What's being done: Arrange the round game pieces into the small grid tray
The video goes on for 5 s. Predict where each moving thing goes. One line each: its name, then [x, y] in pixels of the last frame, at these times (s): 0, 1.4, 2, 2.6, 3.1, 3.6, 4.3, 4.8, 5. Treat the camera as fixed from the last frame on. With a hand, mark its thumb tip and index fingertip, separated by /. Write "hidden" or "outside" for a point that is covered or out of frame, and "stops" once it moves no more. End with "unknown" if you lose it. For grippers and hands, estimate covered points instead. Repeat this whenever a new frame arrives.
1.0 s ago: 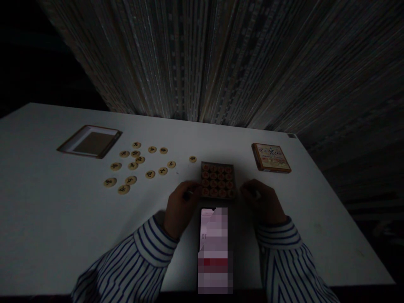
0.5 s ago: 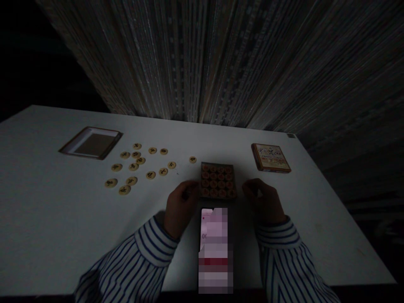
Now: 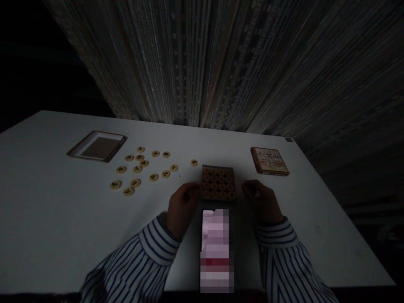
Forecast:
left hand: [199, 190]/[200, 187] [188, 190]/[191, 193] [176, 198]/[177, 199] [158, 198]/[163, 197] [130, 197]/[133, 190] [127, 197]/[123, 191] [131, 195]/[130, 193] [130, 193]/[128, 187] [130, 193]/[128, 186]
right hand: [243, 187]/[241, 188] [245, 183]/[244, 185] [236, 187]/[235, 186] [212, 188]/[211, 188] [181, 190]/[177, 188] [162, 200]/[155, 193] stops

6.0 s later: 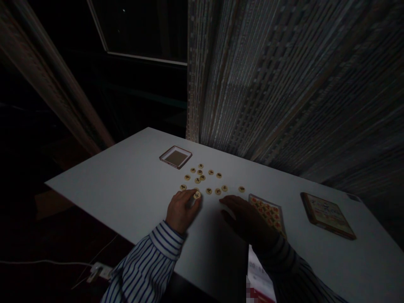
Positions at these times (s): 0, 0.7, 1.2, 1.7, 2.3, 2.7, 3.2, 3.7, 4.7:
round wooden chess piece: [197, 195] [203, 197] [210, 199] [214, 200] [218, 202] [222, 204] [226, 205] [231, 206] [247, 203]
left hand: [199, 198]/[198, 191] [204, 200]/[204, 192] [211, 202]/[211, 195] [215, 203]/[215, 196] [218, 205]/[219, 198] [222, 206]/[223, 200] [226, 208]/[227, 201] [230, 210]/[232, 203] [247, 207]/[248, 201]
right hand: [224, 212]/[219, 202] [229, 215]/[224, 204] [231, 218]/[227, 206] [236, 219]/[231, 207] [242, 222]/[237, 210] [247, 223]/[242, 211] [254, 219]/[248, 212] [259, 218]/[251, 213] [266, 219]/[257, 215]

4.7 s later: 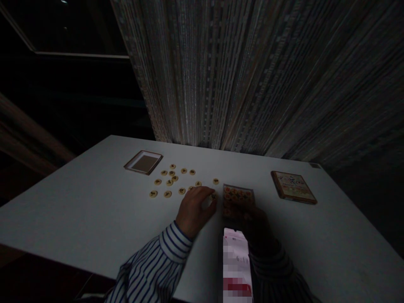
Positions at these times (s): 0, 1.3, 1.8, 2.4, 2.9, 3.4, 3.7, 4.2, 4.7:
round wooden chess piece: [213, 196] [231, 204] [232, 205] [232, 204] [232, 205] [231, 204] stops
left hand: [214, 200]/[216, 193] [227, 211]/[229, 202] [229, 212]/[231, 202] [229, 212]/[231, 203] [227, 211]/[228, 202] stops

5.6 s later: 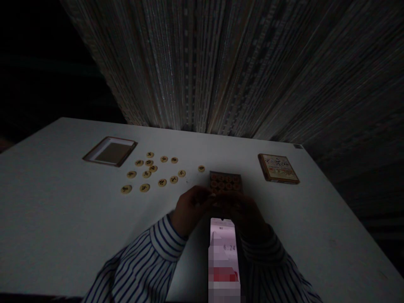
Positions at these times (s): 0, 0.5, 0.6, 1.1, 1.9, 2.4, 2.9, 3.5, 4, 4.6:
round wooden chess piece: [213, 195] [214, 196] [214, 196] [215, 194] [215, 193] [215, 195] [215, 194] [217, 194] [223, 194] [232, 193]
left hand: [212, 198]/[210, 196] [213, 197]/[211, 197] [213, 197]/[211, 197] [210, 194]/[213, 193] [212, 195]/[215, 194] [212, 196]/[214, 193] [214, 197]/[216, 194] [212, 195]/[214, 194] [206, 191]/[208, 190] [207, 191]/[208, 190]
right hand: [219, 202]/[215, 197] [220, 203]/[214, 199] [220, 203]/[215, 199] [219, 203]/[215, 195] [218, 203]/[215, 194] [218, 203]/[214, 195] [216, 204]/[213, 194] [220, 202]/[217, 192] [225, 198]/[222, 189] [233, 198]/[231, 190]

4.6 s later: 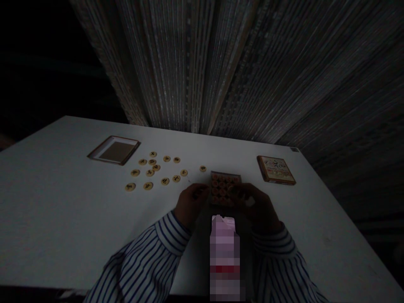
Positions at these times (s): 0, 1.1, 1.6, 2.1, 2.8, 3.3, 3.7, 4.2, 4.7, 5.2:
right hand: [234, 196]/[232, 188] [241, 197]/[238, 188] [241, 198]/[237, 189] [240, 198]/[237, 189] [235, 199]/[233, 192] [234, 200]/[231, 194] [233, 202]/[229, 195] stops

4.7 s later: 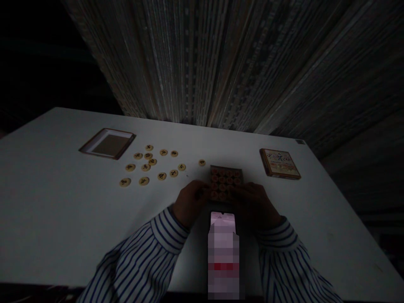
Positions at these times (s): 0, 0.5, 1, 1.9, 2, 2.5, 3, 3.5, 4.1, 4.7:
right hand: [233, 198]/[229, 192] [233, 199]/[229, 191] [232, 198]/[229, 191] [232, 199]/[229, 191] [232, 198]/[229, 191] [232, 198]/[229, 192] [232, 199]/[229, 191] [233, 199]/[229, 191] [236, 198]/[232, 192] [241, 198]/[237, 192]

